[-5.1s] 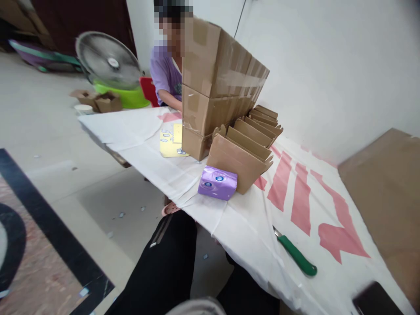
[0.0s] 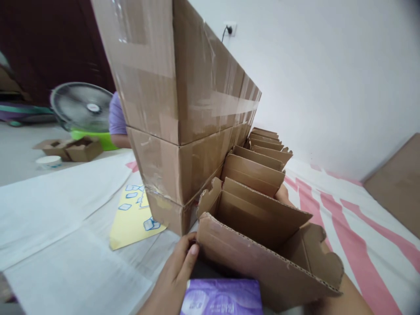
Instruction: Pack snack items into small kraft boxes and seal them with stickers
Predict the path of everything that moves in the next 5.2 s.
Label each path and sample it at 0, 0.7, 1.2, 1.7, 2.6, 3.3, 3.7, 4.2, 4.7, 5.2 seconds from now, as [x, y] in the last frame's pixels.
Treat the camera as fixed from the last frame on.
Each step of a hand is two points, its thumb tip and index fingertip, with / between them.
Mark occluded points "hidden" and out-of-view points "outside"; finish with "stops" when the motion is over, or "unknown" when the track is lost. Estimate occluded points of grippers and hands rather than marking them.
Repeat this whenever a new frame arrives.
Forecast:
kraft box with taped lid: hidden hidden [47, 147] [47, 147] hidden outside outside outside hidden hidden
purple tissue pack: [222, 299] [222, 299] [222, 299] [222, 299] [220, 272] [234, 270] stops
open empty kraft box: [262, 249] [259, 243] [259, 243] [259, 258] [262, 238] stops
left hand: [198, 244]/[203, 232] [194, 241]/[199, 238] [194, 240]/[199, 237] [158, 288]/[176, 259] unknown

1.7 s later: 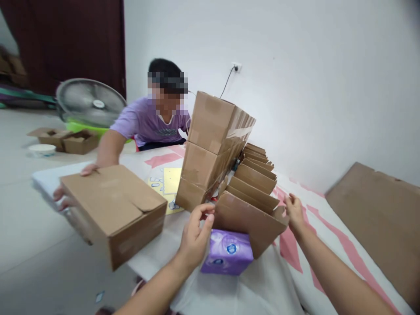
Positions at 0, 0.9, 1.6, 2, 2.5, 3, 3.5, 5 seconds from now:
kraft box with taped lid: [115, 213] hidden [190, 293] [260, 313] outside outside outside outside
green utility knife: hidden hidden outside outside outside [329, 285] [251, 283] outside
purple tissue pack: [227, 252] [226, 230] [234, 226] stops
open empty kraft box: [249, 219] [251, 208] stops
right hand: [286, 194]/[289, 192] [226, 244]/[220, 223] outside/[246, 280] outside outside [335, 287]/[321, 259] [269, 280]/[245, 254] outside

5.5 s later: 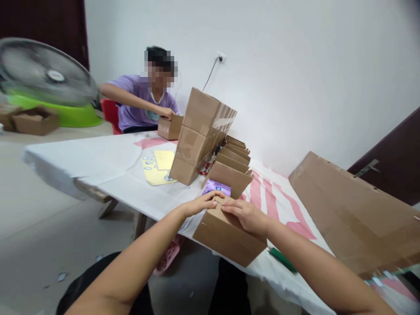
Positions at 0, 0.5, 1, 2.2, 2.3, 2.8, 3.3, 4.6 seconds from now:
kraft box with taped lid: [230, 233] [232, 229] [233, 228] [233, 223] [232, 222] [234, 223] [236, 222] [239, 218]
green utility knife: [281, 259] [281, 259] [281, 259] [278, 246] [281, 249] stops
left hand: [219, 204]/[224, 197] [218, 204]/[223, 197] [219, 202]/[225, 196] [219, 202]/[223, 196] [218, 201]/[223, 196] [220, 201]/[224, 189] [219, 198]/[213, 200] [221, 229]/[226, 230]
right hand: [232, 214]/[222, 210] [235, 207]/[232, 211] [236, 206]/[230, 202] [282, 258]/[286, 262] [284, 270]/[288, 273] [291, 271]/[288, 269] [285, 275]/[286, 271] [268, 242]/[265, 234]

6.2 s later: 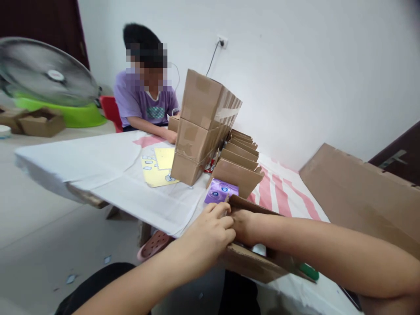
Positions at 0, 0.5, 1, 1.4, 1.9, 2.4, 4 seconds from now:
kraft box with taped lid: [259, 245] [274, 262] [274, 270] [235, 225] [234, 212] [235, 215] [227, 202]
pink wet wipes pack: hidden [267, 264] [269, 234] [270, 211] [267, 166] [252, 157] [242, 249]
left hand: [232, 243]/[229, 246] [234, 247]/[237, 249] [231, 250]/[236, 253] [215, 217]/[215, 223] [218, 205]/[227, 190] [236, 152]/[227, 141] [207, 217]/[201, 189]

